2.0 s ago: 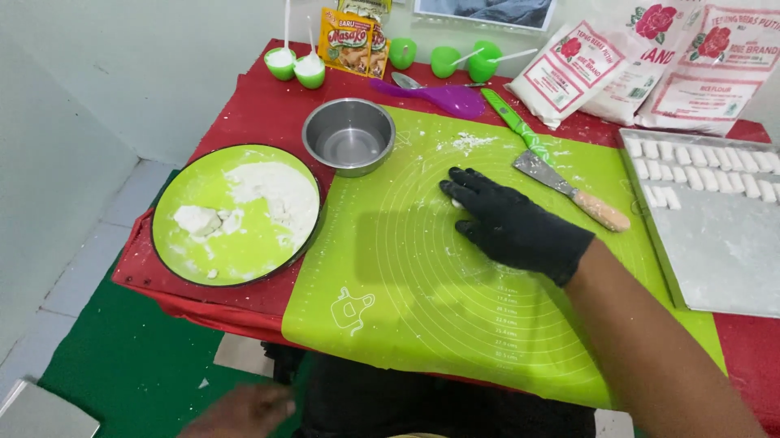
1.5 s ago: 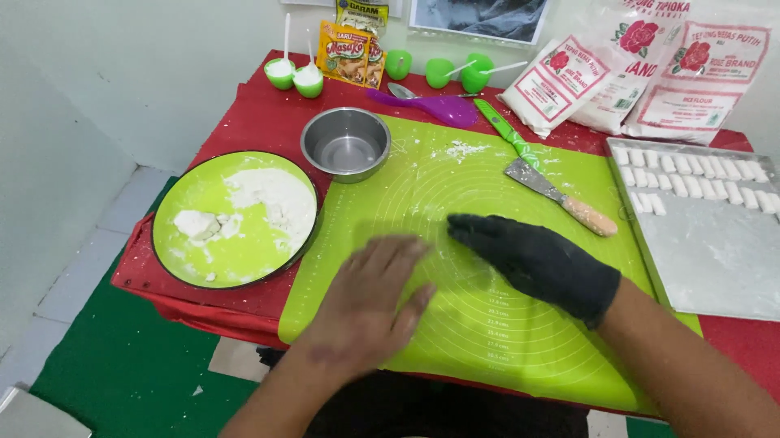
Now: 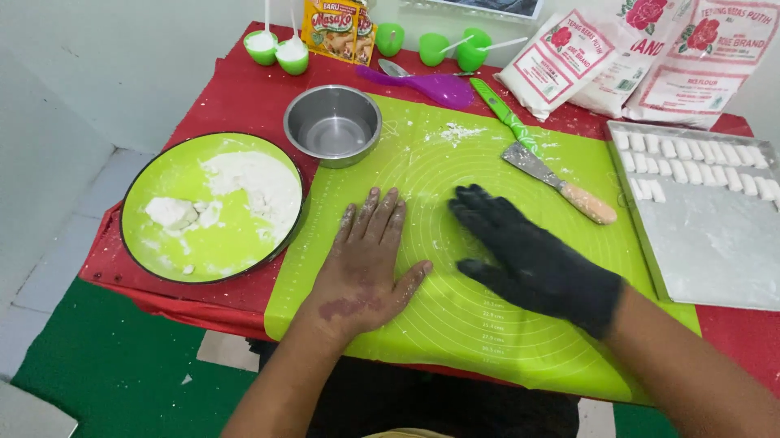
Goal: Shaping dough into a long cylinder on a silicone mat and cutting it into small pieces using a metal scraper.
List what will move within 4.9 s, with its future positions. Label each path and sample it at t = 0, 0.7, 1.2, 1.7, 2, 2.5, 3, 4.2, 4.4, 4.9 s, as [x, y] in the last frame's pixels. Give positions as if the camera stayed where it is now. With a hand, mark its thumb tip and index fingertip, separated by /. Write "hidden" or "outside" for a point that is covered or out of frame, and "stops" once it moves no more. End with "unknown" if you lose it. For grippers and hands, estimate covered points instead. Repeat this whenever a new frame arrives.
right hand: [462, 269]/[450, 203] [451, 249]/[440, 191] [475, 265]/[452, 200] [465, 252]/[439, 193] [465, 234]/[439, 213] [382, 158]/[393, 127] [496, 273]/[461, 239] [443, 265]/[428, 197] [498, 303]/[475, 236] [424, 229]/[417, 175]

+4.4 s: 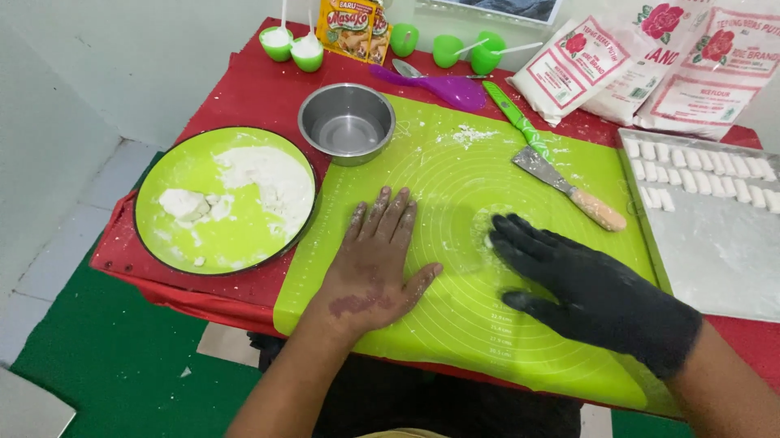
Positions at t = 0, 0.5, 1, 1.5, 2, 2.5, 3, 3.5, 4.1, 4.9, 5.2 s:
white dough piece: [490, 240] hidden hidden hidden hidden hidden hidden [450, 208] [456, 217] [465, 229] [501, 245]
left hand: [438, 262]/[415, 201] [441, 263]/[418, 203] [440, 263]/[417, 204] [432, 273]/[403, 204] stops
right hand: [510, 305]/[489, 238] [437, 229]/[431, 175] [434, 227]/[422, 176] [495, 289]/[474, 225] [412, 148]/[401, 110] [515, 273]/[485, 242] [413, 199]/[406, 154] [444, 229]/[428, 178] [460, 260]/[452, 197] [466, 276]/[452, 210] [521, 283]/[508, 232]

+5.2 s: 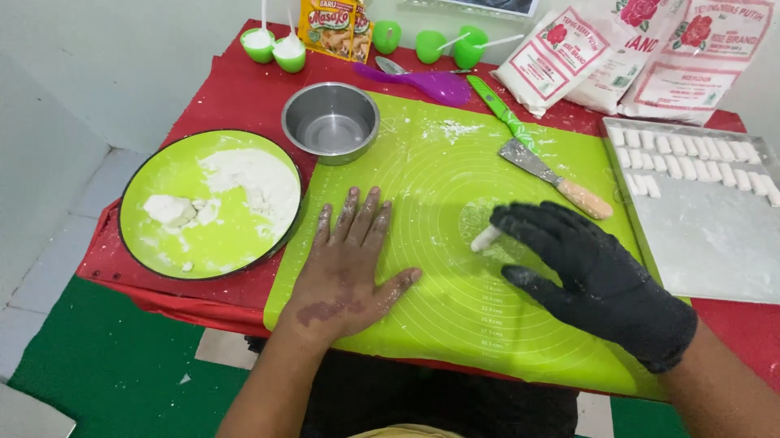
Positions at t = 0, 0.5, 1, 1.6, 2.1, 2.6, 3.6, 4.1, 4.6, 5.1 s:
white dough piece: [486, 237] hidden hidden hidden [431, 201] [472, 248] [421, 206] [474, 239] [425, 197] [455, 215]
right hand: [508, 274]/[493, 224] [387, 158]/[380, 120] [446, 279]/[434, 204] [433, 245]/[425, 186] [401, 153]/[397, 111] [511, 302]/[489, 235] [419, 233]/[406, 176] [498, 281]/[487, 212] [391, 132]/[384, 91] [450, 277]/[434, 207]

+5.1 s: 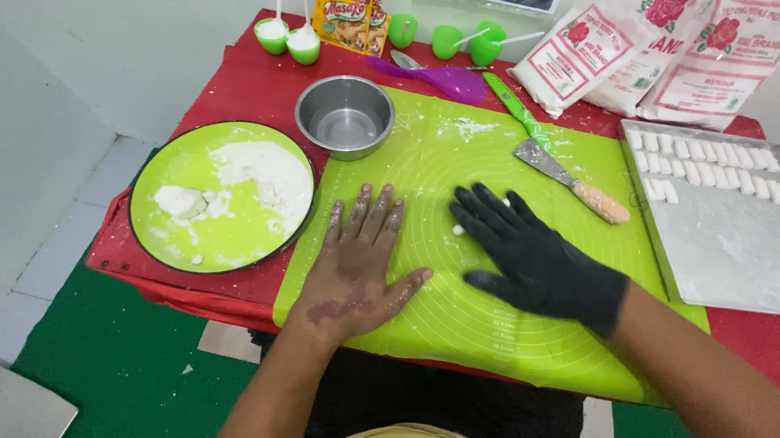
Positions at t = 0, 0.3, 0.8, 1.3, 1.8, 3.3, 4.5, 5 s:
white dough piece: [480, 217] [511, 239] [470, 214] [444, 198] [501, 215] stops
metal scraper with wooden handle: [572, 183] [572, 183] [572, 183] [572, 183] [572, 183] [572, 183] [571, 149] [565, 152]
right hand: [464, 278]/[450, 207] [531, 281]/[530, 211] [399, 157]/[394, 119] [439, 229]/[426, 170] [543, 277]/[540, 209] [558, 185]/[560, 136] [551, 164]/[555, 153] [536, 163]/[547, 158]

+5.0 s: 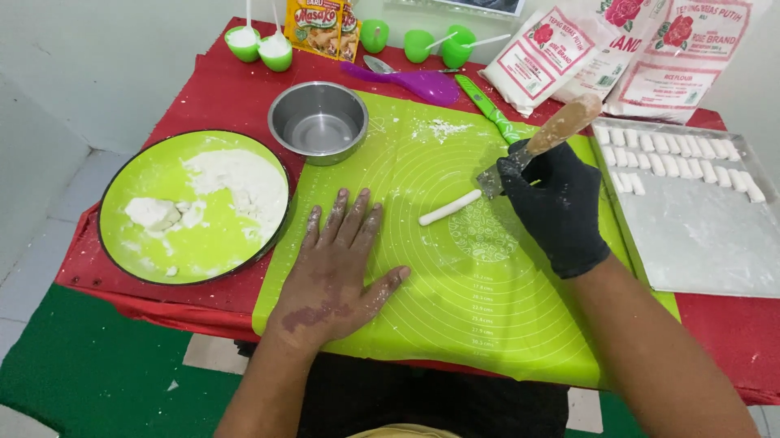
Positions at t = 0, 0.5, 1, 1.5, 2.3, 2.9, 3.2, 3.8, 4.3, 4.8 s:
metal scraper with wooden handle: [530, 150] [522, 153] [519, 154] [508, 153] [462, 181] [454, 186] [452, 187] [447, 185] [493, 167] [486, 171]
right hand: [505, 162]/[514, 156] [496, 169]/[507, 158] [495, 170]/[506, 161] [489, 171]/[498, 170] [444, 193]/[450, 179] [437, 196]/[443, 190] [435, 197]/[438, 201] [425, 197]/[430, 190] [473, 180]/[476, 180] [465, 186]/[472, 181]

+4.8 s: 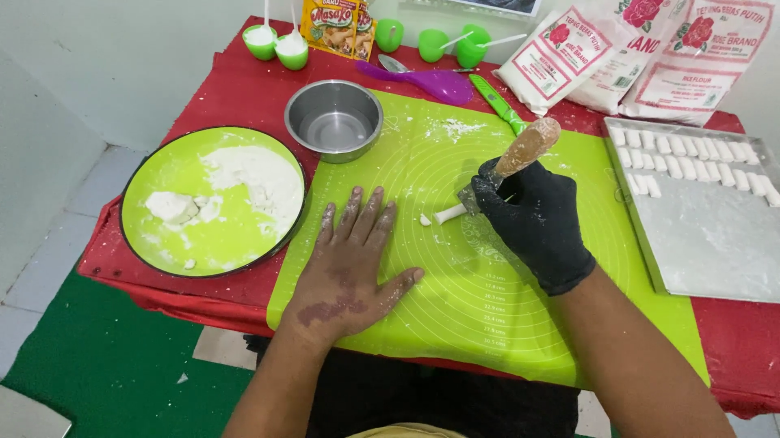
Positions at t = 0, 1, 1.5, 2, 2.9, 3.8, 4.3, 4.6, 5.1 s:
metal scraper with wooden handle: [501, 170] [495, 173] [492, 168] [489, 168] [541, 194] [531, 195] stops
left hand: [419, 270]/[393, 201] [419, 269]/[393, 203] [419, 269]/[394, 202] [421, 269]/[394, 201] [420, 269]/[393, 201] [415, 261]/[388, 202] [408, 255]/[398, 214] [383, 238]/[396, 229] [371, 264]/[376, 249]
right hand: [479, 185]/[486, 181] [473, 187]/[481, 185] [471, 180]/[477, 176] [472, 182]/[478, 179] [535, 189]/[554, 178] [441, 220]/[430, 229] [411, 224]/[413, 220] [399, 238]/[402, 219] [389, 272]/[372, 249]

